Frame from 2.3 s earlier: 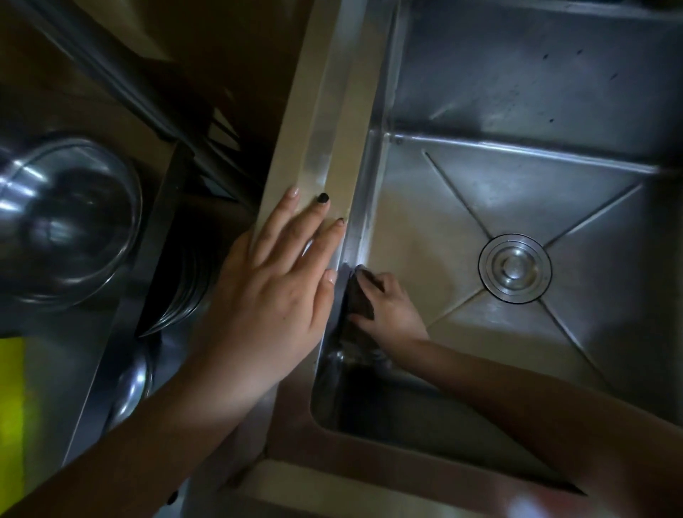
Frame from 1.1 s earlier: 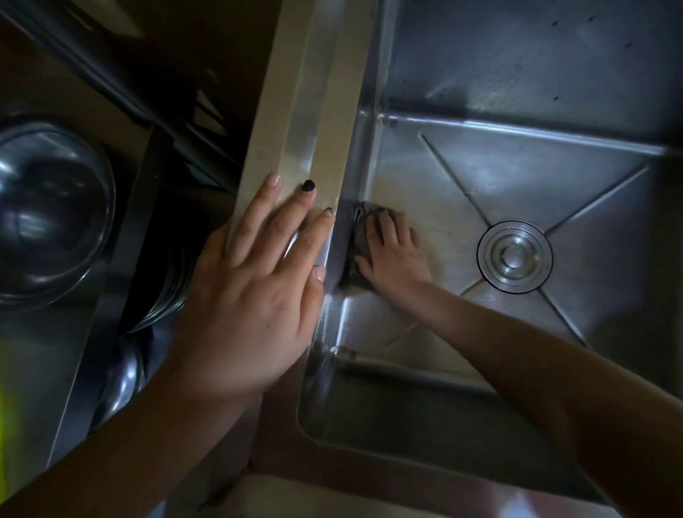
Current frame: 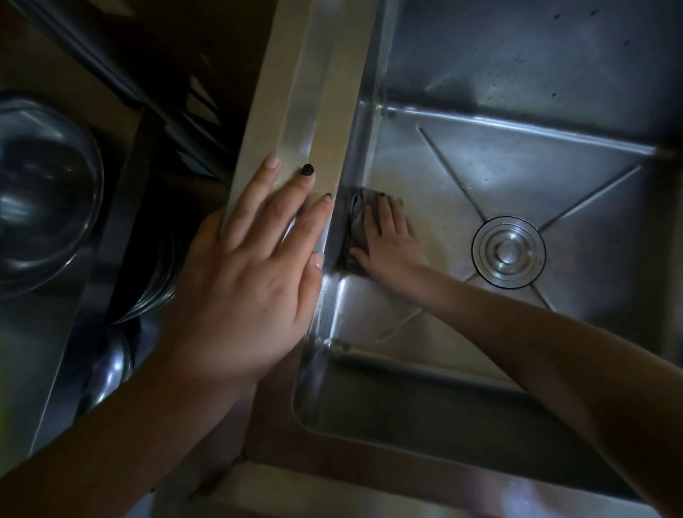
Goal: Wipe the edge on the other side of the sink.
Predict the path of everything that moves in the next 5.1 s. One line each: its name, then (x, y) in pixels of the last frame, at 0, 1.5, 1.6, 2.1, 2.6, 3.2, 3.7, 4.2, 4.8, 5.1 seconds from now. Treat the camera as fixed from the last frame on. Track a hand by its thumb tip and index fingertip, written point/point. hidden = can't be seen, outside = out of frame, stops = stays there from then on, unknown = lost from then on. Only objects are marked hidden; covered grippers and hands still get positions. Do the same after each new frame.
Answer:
gray cleaning rag: (368, 230) (368, 232) (369, 243) (415, 210) (395, 267) (420, 239) (423, 268) (424, 123) outside outside
left hand: (313, 244)/(319, 195) (312, 246)/(319, 193) (310, 244)/(316, 192) (310, 244)/(317, 193) (313, 246)/(316, 194) (314, 246)/(315, 195) (318, 255)/(319, 206) outside outside outside
right hand: (352, 246)/(371, 201) (346, 241)/(367, 206) (352, 257)/(370, 221) (398, 219)/(423, 186) (389, 278)/(390, 236) (412, 254)/(417, 214) (421, 243)/(419, 232) (449, 74)/(462, 84) outside outside

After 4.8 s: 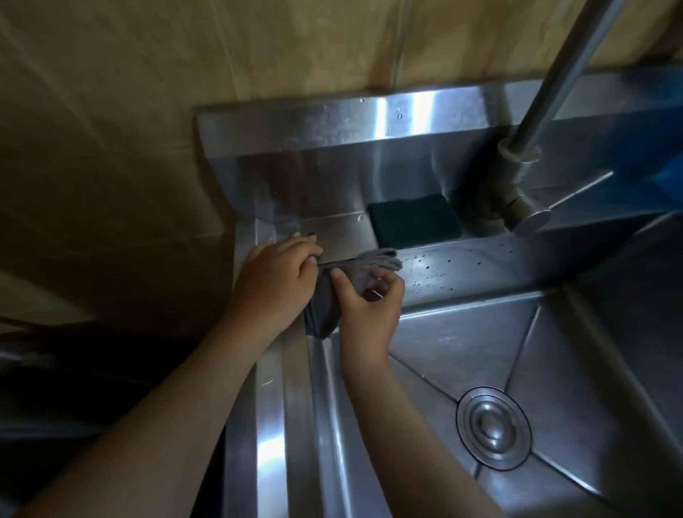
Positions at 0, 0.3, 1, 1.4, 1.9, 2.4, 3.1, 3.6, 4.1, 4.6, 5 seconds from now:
gray cleaning rag: (344, 286) (347, 283) (343, 321) (341, 325) (347, 286) (352, 320) (409, 349) (451, 348) (454, 327) (425, 285) (412, 275)
left hand: (308, 251)/(319, 240) (314, 256)/(320, 245) (302, 262)/(326, 240) (304, 261)/(327, 240) (305, 259)/(326, 240) (306, 259)/(327, 240) (315, 259)/(323, 246) (329, 289)/(335, 273) (380, 295)/(364, 296) (363, 275)/(334, 281) (357, 269)/(334, 281)
right hand: (330, 269)/(365, 265) (320, 266)/(361, 266) (327, 312)/(359, 310) (336, 310)/(363, 310) (339, 264)/(375, 270) (342, 309)/(370, 307) (398, 336)/(430, 330) (441, 331)/(476, 324) (443, 309)/(478, 301) (420, 264)/(457, 260) (405, 252)/(447, 257)

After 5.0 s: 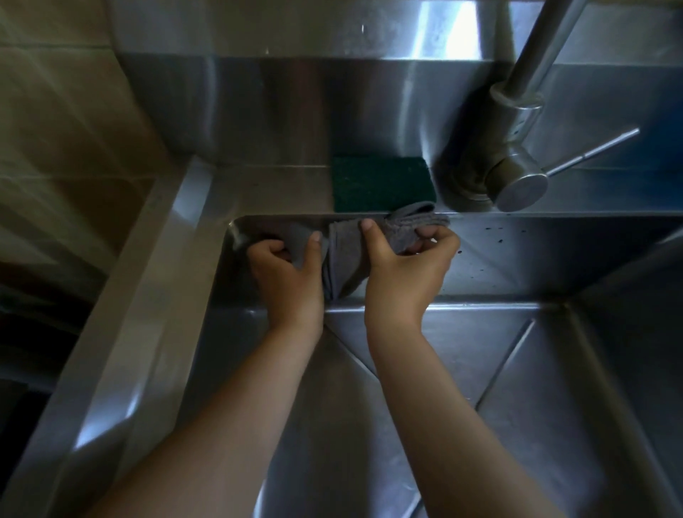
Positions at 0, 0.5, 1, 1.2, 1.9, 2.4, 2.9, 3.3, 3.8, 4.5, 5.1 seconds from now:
gray cleaning rag: (368, 246) (375, 281) (378, 291) (377, 249) (382, 307) (426, 318) (473, 265) (452, 244) (430, 263) (445, 252) (419, 300)
left hand: (311, 235)/(281, 244) (313, 232)/(283, 245) (320, 232)/(285, 246) (319, 233)/(283, 247) (319, 231)/(286, 247) (347, 264)/(310, 256) (398, 263)/(367, 238) (396, 253)/(367, 232) (398, 251)/(369, 232) (392, 254)/(374, 232) (396, 254)/(382, 239)
right hand: (365, 217)/(412, 228) (370, 260)/(409, 272) (380, 269)/(413, 278) (384, 227)/(426, 237) (381, 288)/(414, 292) (427, 298)/(466, 303) (454, 252)/(500, 235) (432, 245)/(460, 219) (418, 269)/(442, 243) (443, 239)/(477, 226) (415, 286)/(444, 282)

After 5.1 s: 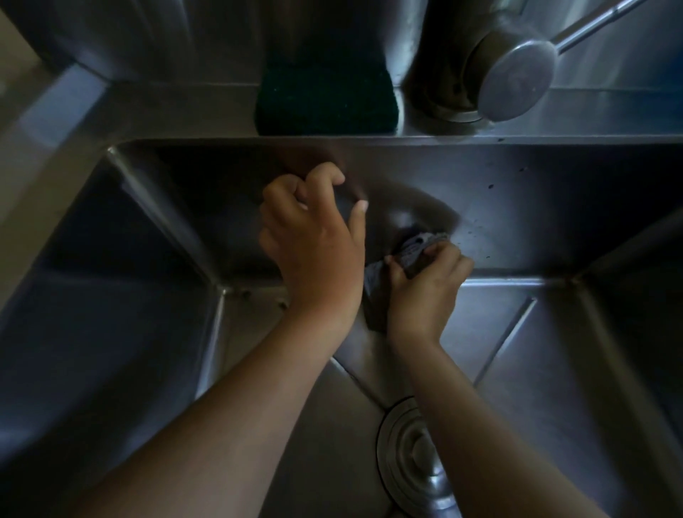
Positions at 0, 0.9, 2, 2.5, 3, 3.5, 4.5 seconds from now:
gray cleaning rag: (395, 272) (478, 269) (506, 184) (491, 196) (452, 274) (528, 185) (496, 305)
left hand: (358, 206)/(332, 180) (408, 215)/(383, 175) (428, 212)/(417, 174) (434, 207)/(426, 173) (445, 203)/(443, 165) (430, 219)/(422, 181) (450, 217)/(439, 177)
right hand: (391, 255)/(425, 250) (469, 241)/(513, 226) (492, 183)/(514, 156) (482, 202)/(505, 172) (452, 270)/(464, 252) (527, 165)/(580, 139) (500, 288)/(528, 268)

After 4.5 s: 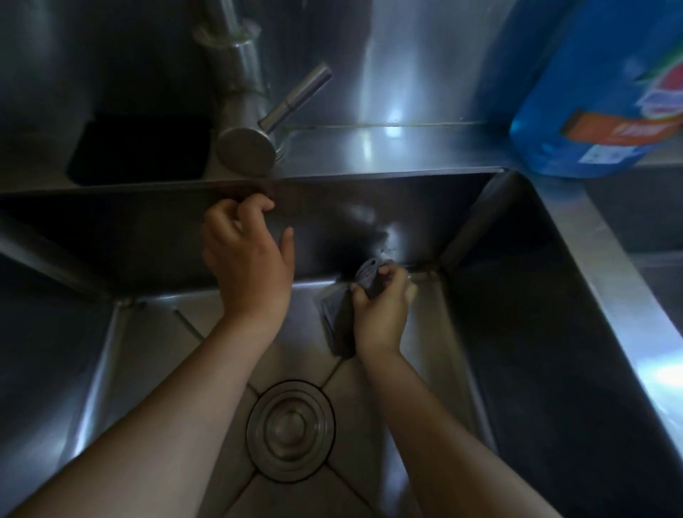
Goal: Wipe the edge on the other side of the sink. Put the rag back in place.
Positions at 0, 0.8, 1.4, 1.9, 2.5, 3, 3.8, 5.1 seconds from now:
gray cleaning rag: (350, 301) (401, 198) (379, 257) (424, 233) (418, 236) (390, 301) (473, 348) hidden
left hand: (284, 235)/(262, 204) (350, 213)/(327, 189) (354, 216)/(333, 191) (351, 222)/(328, 199) (357, 216)/(329, 197) (352, 222)/(325, 200) (340, 312)/(274, 242) unknown
right hand: (356, 286)/(373, 269) (384, 197)/(421, 186) (372, 255)/(400, 248) (423, 223)/(457, 215) (417, 230)/(448, 210) (395, 281)/(409, 267) (496, 296)/(492, 267) unknown

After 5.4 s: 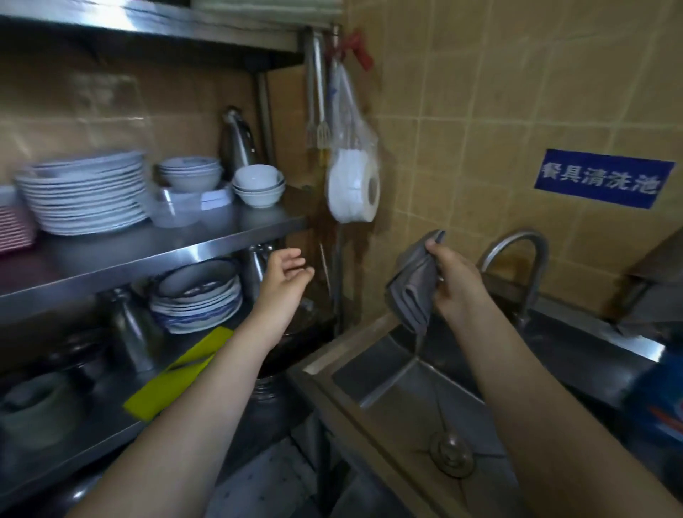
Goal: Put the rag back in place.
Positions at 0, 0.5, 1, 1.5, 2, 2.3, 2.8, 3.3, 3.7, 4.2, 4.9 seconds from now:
gray cleaning rag: (413, 286) (247, 234) (213, 209) (249, 181) (248, 176) (240, 174) (247, 173) (264, 200) (265, 207) (253, 203) (253, 203)
left hand: (309, 268)/(300, 252) (180, 232)/(177, 221) (155, 217)/(151, 209) (218, 188)/(213, 180) (253, 163)/(256, 169) (249, 168)/(252, 167) (252, 174)/(251, 169) (250, 202)/(248, 197) (248, 210)/(245, 209) (241, 195)/(240, 193) (289, 183)/(293, 172)
right hand: (423, 241)/(417, 250) (271, 208)/(272, 208) (234, 190)/(240, 190) (256, 176)/(260, 174) (254, 183)/(259, 174) (256, 175)/(259, 169) (277, 172)/(272, 170) (290, 192)/(290, 192) (288, 203)/(290, 201) (283, 191)/(295, 187) (336, 189)/(361, 186)

